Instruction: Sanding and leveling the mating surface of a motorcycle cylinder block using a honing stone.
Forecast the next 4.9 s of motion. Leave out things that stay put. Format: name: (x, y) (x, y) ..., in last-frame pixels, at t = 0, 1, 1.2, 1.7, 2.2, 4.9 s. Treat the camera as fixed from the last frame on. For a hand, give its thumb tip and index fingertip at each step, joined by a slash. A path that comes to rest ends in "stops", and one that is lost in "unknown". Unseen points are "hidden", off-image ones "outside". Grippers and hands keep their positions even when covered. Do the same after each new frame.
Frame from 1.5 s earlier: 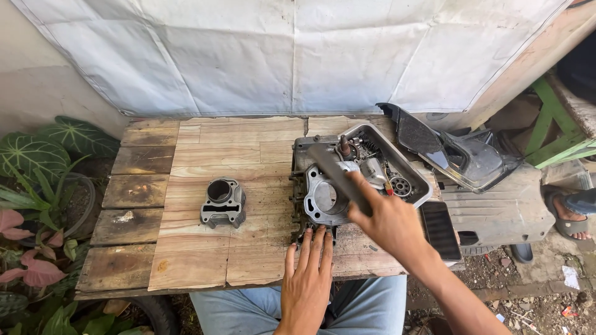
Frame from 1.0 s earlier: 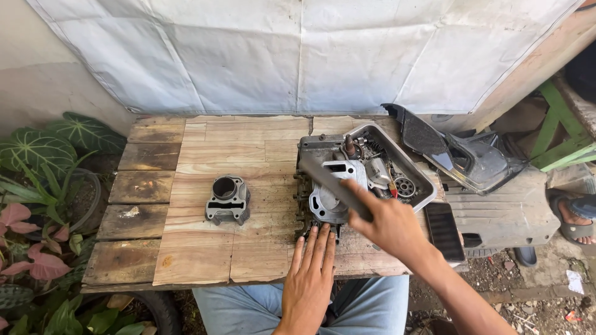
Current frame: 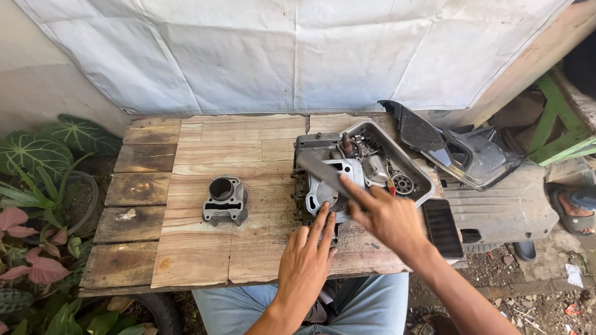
long dark grey honing stone: (340, 183) (325, 184) (320, 178) (333, 161) (333, 159) (319, 191)
left hand: (335, 249)/(331, 213) (330, 252)/(330, 214) (326, 240)/(331, 216) (326, 245)/(328, 215) (333, 247)/(330, 221) unknown
right hand: (347, 201)/(343, 172) (334, 196)/(325, 172) (329, 191)/(323, 167) (342, 177)/(339, 151) (338, 174)/(339, 145) (330, 212)/(322, 181)

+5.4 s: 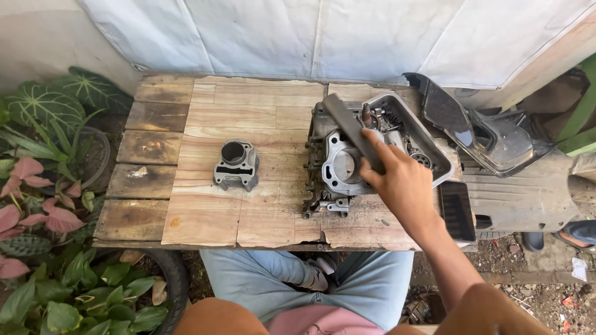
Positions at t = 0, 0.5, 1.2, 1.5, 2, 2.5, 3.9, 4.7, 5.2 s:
long dark grey honing stone: (359, 138) (339, 153) (346, 153) (340, 163) (347, 153) (359, 139) (346, 140) (349, 124) (333, 147)
right hand: (363, 160)/(365, 129) (342, 171)/(339, 145) (351, 172)/(352, 148) (344, 181)/(344, 154) (350, 170)/(347, 144) (358, 160)/(362, 127) (352, 152)/(351, 133) (351, 134)/(341, 116) (337, 156)/(323, 141)

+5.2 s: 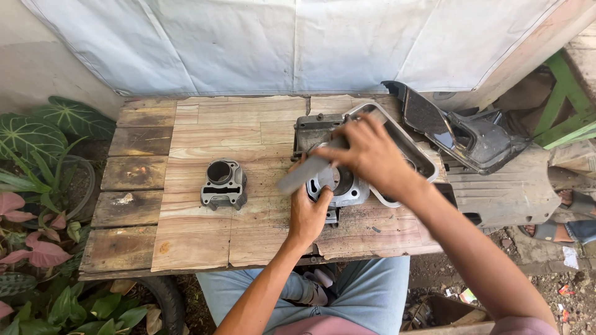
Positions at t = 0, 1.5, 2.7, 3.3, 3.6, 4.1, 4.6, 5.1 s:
long dark grey honing stone: (324, 155) (338, 159) (336, 170) (340, 164) (339, 161) (336, 173) (333, 175) (345, 163)
right hand: (328, 164)/(313, 150) (337, 175)/(335, 144) (339, 183)/(338, 156) (344, 182)/(341, 154) (347, 177)/(344, 150) (343, 183)/(337, 160) (339, 187)/(333, 162) (351, 174)/(346, 148)

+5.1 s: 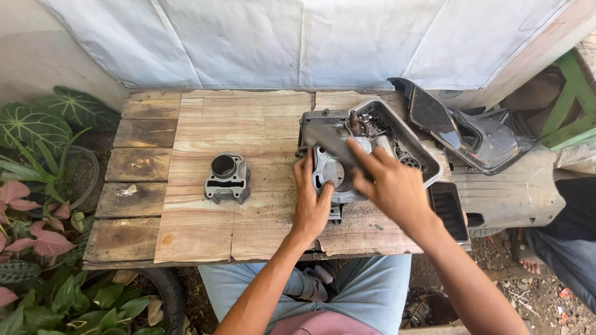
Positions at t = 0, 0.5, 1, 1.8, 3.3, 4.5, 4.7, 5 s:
long dark grey honing stone: (348, 157) (340, 159) (334, 173) (344, 162) (339, 164) (359, 147) (342, 159) (340, 159)
right hand: (355, 169)/(349, 143) (349, 168)/(340, 146) (341, 182)/(327, 160) (350, 172)/(337, 150) (345, 177)/(327, 153) (360, 165)/(360, 129) (342, 191)/(349, 151) (341, 183)/(351, 149)

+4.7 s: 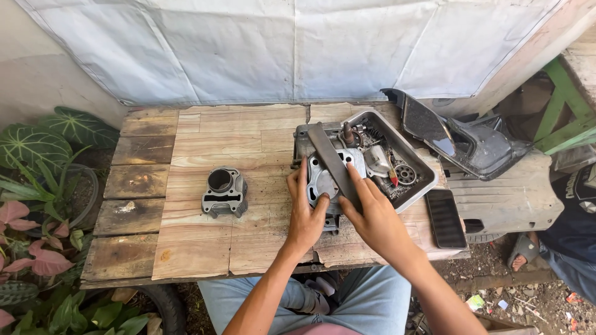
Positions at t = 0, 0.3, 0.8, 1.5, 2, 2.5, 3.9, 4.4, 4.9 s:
long dark grey honing stone: (339, 172) (337, 172) (371, 184) (373, 199) (376, 210) (371, 191) (371, 200) (373, 211) (372, 240)
left hand: (326, 195)/(306, 157) (327, 193)/(310, 159) (322, 185)/(312, 145) (319, 191)/(321, 150) (321, 186)/(319, 147) (321, 186)/(319, 148) (342, 211)/(341, 194) (349, 212)/(346, 191) (344, 207)/(344, 191)
right hand: (340, 203)/(346, 164) (339, 195)/(348, 162) (363, 202)/(375, 170) (368, 219)/(380, 185) (367, 230)/(381, 197) (364, 207)/(376, 175) (367, 220)/(383, 183) (369, 230)/(384, 196) (367, 261)/(381, 225)

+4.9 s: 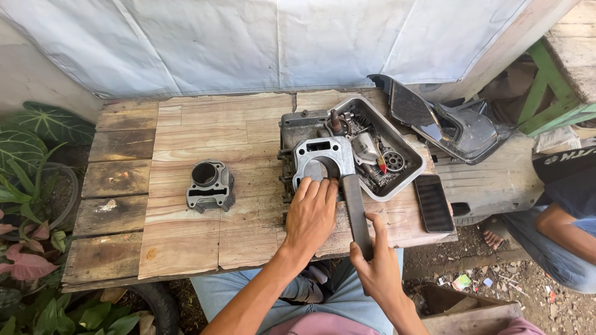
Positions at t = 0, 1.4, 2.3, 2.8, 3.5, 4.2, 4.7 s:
long dark grey honing stone: (359, 228) (334, 207) (356, 213) (348, 211) (343, 209) (364, 186) (360, 195)
left hand: (331, 196)/(330, 179) (315, 212)/(319, 187) (300, 165)/(283, 142) (310, 176)/(299, 139) stops
right hand: (355, 249)/(369, 212) (322, 221)/(344, 195) (348, 230)/(368, 202) (342, 230)/(359, 200) (337, 225)/(350, 194) (358, 197)/(370, 170) (351, 210)/(362, 181)

